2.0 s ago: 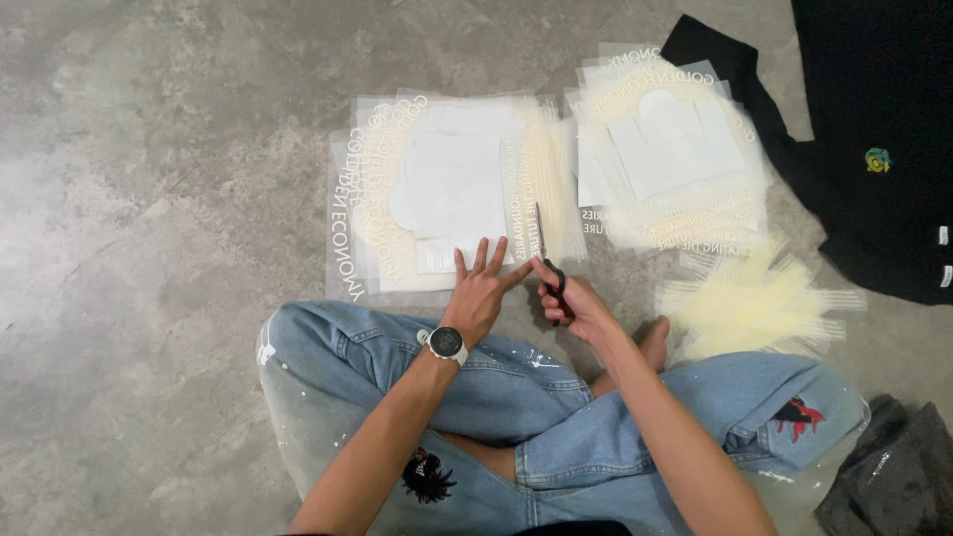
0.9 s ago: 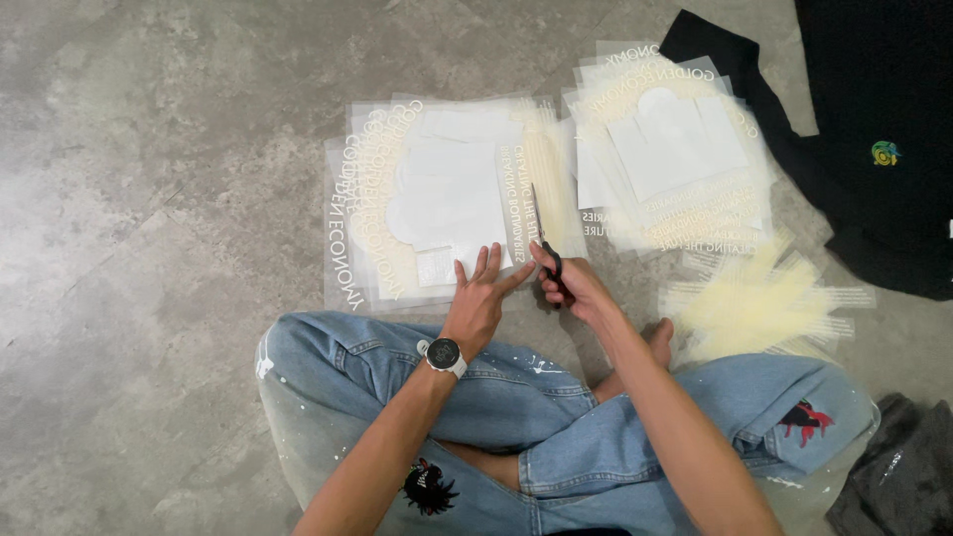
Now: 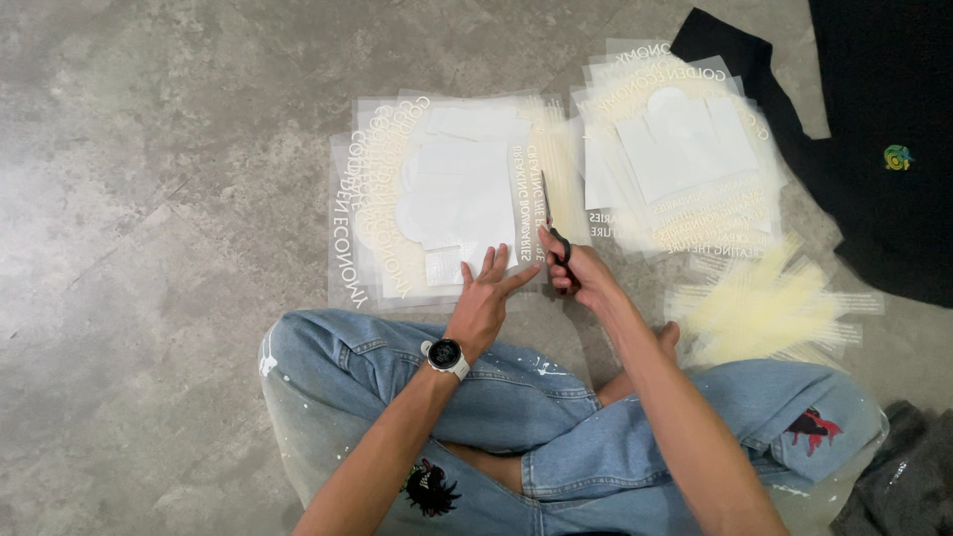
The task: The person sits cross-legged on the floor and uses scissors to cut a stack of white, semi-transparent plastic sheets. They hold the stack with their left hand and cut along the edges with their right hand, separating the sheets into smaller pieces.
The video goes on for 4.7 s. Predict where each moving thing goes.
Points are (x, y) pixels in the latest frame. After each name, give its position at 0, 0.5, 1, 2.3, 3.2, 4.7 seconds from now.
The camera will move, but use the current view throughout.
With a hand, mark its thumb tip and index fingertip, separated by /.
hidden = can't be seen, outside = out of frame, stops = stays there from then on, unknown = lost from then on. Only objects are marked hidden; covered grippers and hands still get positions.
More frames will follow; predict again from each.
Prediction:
black-handled scissors: (551, 229) (552, 224) (551, 218) (556, 191) (577, 230) (644, 246)
translucent sheet with white print: (454, 194) (456, 195) (457, 196) (463, 196) (461, 202) (547, 226)
left hand: (501, 286)/(541, 263) (497, 286)/(538, 255) (498, 286)/(535, 253) (500, 290)/(541, 258) (484, 262)/(490, 229) (548, 290)/(590, 273)
right hand: (533, 224)/(544, 258) (533, 219)/(544, 251) (534, 214)/(546, 246) (534, 184)/(547, 215) (560, 246)/(588, 250) (594, 238)/(608, 254)

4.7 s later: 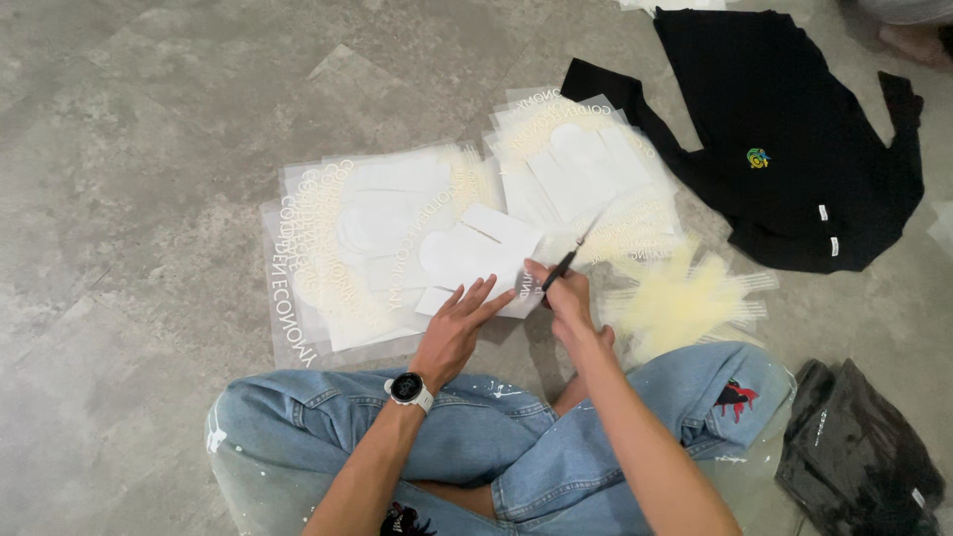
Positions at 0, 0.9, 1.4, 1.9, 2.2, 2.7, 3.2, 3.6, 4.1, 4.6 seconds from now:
black-handled scissors: (566, 261) (672, 221) (521, 327) (511, 360) (497, 344) (500, 347) (493, 337) (490, 328) (489, 321) (488, 311)
translucent sheet with white print: (476, 256) (582, 188) stops
translucent sheet with white print: (383, 223) (383, 223) (383, 223) (370, 238) (372, 238) (370, 241) (372, 247) (377, 250) stops
left hand: (485, 313)/(519, 290) (453, 306)/(443, 268) (456, 328)/(435, 275) (460, 309)/(454, 283) (458, 317)/(465, 287) (459, 317)/(468, 288) (463, 321)/(471, 296) (464, 326)/(475, 299) stops
right hand: (521, 260)/(537, 273) (633, 219)/(640, 233) (506, 334)/(509, 364) (503, 369)/(513, 402) (486, 351)/(496, 382) (491, 356)/(499, 390) (483, 345)/(493, 370) (480, 329)/(489, 360) (480, 321)/(487, 352) (478, 314)/(487, 341)

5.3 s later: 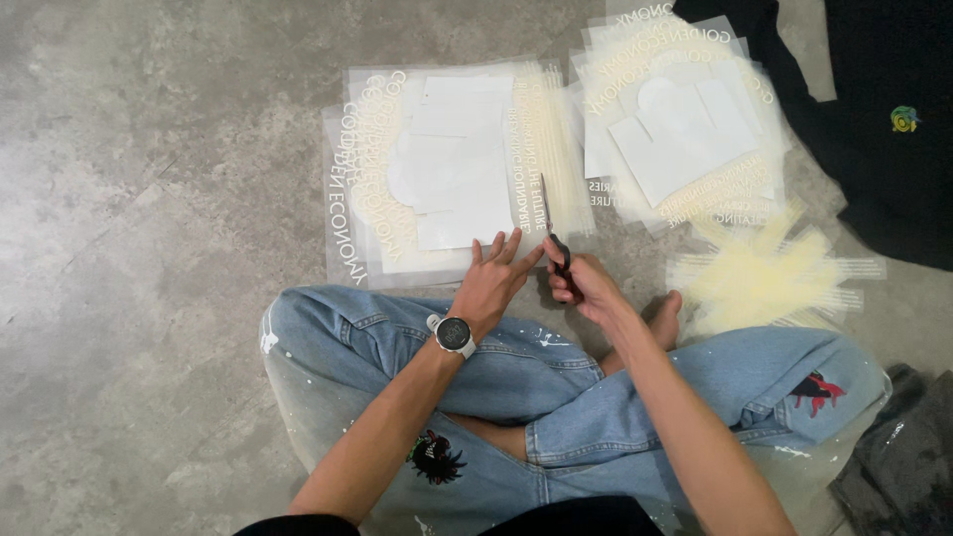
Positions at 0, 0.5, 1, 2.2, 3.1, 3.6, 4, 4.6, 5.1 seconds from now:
black-handled scissors: (552, 237) (555, 218) (556, 193) (632, 162) (617, 219) (824, 275) (691, 213) (785, 155) (752, 192)
translucent sheet with white print: (448, 176) (453, 177) (458, 176) (460, 172) (467, 183) (483, 166) (529, 184) (697, 101) (699, 140)
clear plastic offcut strip: hidden hidden hidden (595, 213) (610, 244) (806, 276) hidden hidden hidden
left hand: (523, 271)/(545, 244) (529, 275)/(554, 247) (533, 274)/(556, 249) (530, 262)/(531, 226) (506, 238)/(508, 222) (512, 226)/(522, 205) (564, 265)/(595, 239) (519, 261)/(506, 206) (517, 249)/(501, 212)
right hand: (541, 241)/(545, 266) (540, 221)/(549, 249) (541, 193)/(553, 224) (586, 178)/(607, 191) (609, 234)/(630, 235) (792, 279)/(808, 298) (656, 199)/(649, 222) (719, 171)/(733, 177) (711, 198)/(723, 215)

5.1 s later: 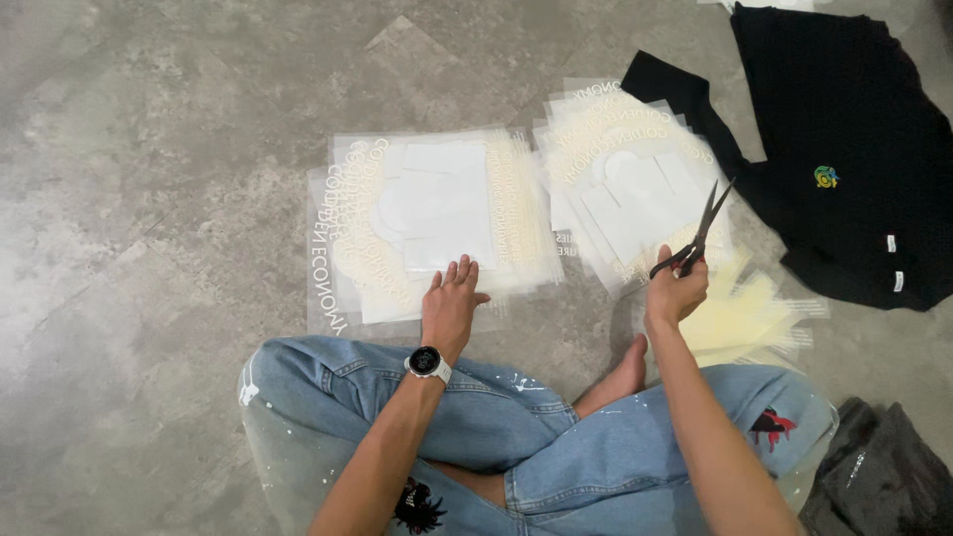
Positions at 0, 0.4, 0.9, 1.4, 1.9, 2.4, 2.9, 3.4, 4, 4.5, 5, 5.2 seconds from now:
black-handled scissors: (698, 241) (593, 274) (558, 264) (555, 270) (526, 330) (521, 326) (518, 335) (518, 332) (512, 312) (513, 303) (514, 285) (512, 279)
translucent sheet with white print: (433, 208) (437, 216) (433, 222) (402, 227) (408, 232) (409, 236) (406, 235) (407, 238) (408, 241) (410, 247) (417, 249) (417, 251)
left hand: (489, 297)/(474, 263) (484, 291)/(483, 283) (485, 305)/(479, 302) (474, 306)/(489, 275) (489, 300)/(496, 280) (490, 305)/(499, 284) (491, 305)/(499, 285) (493, 307)/(506, 289) (491, 306)/(504, 287) (495, 309)/(509, 291) (499, 314)/(513, 293) (500, 315)/(514, 295)
right hand: (664, 247)/(676, 262) (560, 287)/(567, 302) (529, 281)/(537, 287) (528, 294)/(533, 299) (511, 342)/(517, 369) (507, 336)/(514, 361) (507, 343)/(519, 369) (506, 342)/(518, 366) (502, 322)/(510, 345) (509, 307)/(515, 333) (506, 287)/(512, 315) (501, 281)/(509, 306)

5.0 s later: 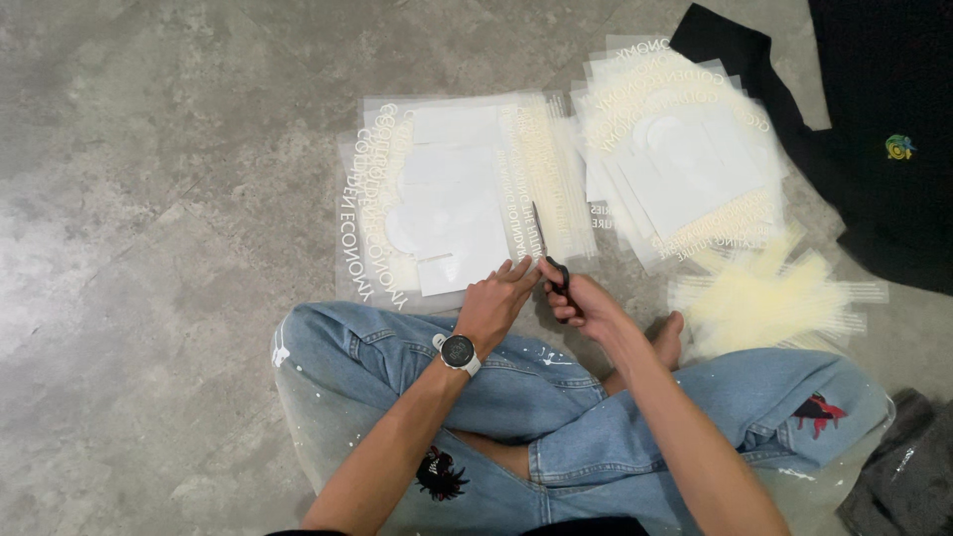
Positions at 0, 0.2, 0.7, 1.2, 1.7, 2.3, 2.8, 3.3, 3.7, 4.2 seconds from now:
black-handled scissors: (546, 258) (545, 252) (545, 237) (543, 213) (537, 188) (614, 220) (572, 248) (819, 243) (641, 183) (777, 193)
translucent sheet with white print: (447, 217) (446, 219) (445, 220) (445, 220) (445, 218) (449, 218) (450, 220) (462, 209) (543, 229) (693, 150)
clear plastic offcut strip: hidden hidden hidden hidden hidden (577, 248) (567, 266) (814, 220) hidden hidden
left hand: (529, 287)/(545, 266) (531, 288)/(545, 268) (531, 289)/(546, 264) (533, 286)/(549, 262) (534, 289)/(551, 264) (526, 264)/(527, 240) (484, 239)/(487, 228) (518, 247)/(529, 223) (587, 316)/(608, 299) (516, 272)/(500, 232)
right hand: (537, 260)/(542, 288) (533, 253)/(540, 279) (529, 236)/(546, 263) (524, 217)/(547, 244) (519, 186)/(540, 215) (573, 228)/(592, 236) (563, 253)/(585, 256) (780, 264)/(832, 280) (601, 223)/(617, 223) (722, 199)/(736, 216)

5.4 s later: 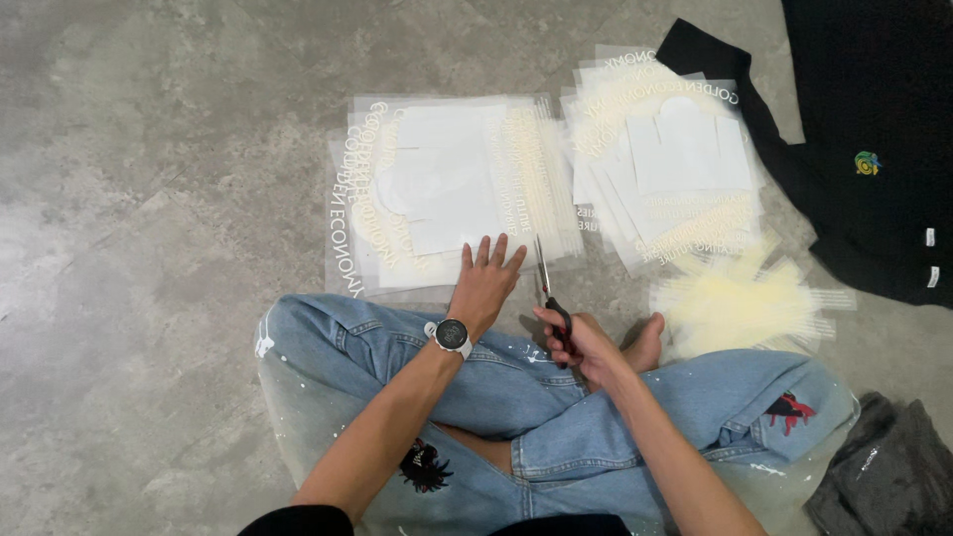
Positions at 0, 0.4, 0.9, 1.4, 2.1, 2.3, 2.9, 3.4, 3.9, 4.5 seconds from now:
black-handled scissors: (548, 296) (545, 296) (544, 294) (540, 299) (536, 275) (535, 274) (535, 265) (535, 247) (538, 238) (538, 218)
left hand: (516, 274)/(523, 247) (508, 276)/(529, 251) (505, 275)/(527, 252) (516, 274)/(530, 251) (517, 274)/(530, 253) (517, 274)/(530, 252) (519, 275)/(530, 253) (519, 280)/(531, 259) (521, 280)/(533, 257) (525, 280)/(541, 256)
right hand: (534, 310)/(545, 330) (530, 305)/(540, 329) (529, 296)/(538, 323) (524, 305)/(536, 331) (527, 279)/(536, 307) (524, 278)/(533, 305) (522, 266)/(533, 293) (521, 249)/(531, 276) (521, 235)/(533, 264) (521, 218)/(542, 247)

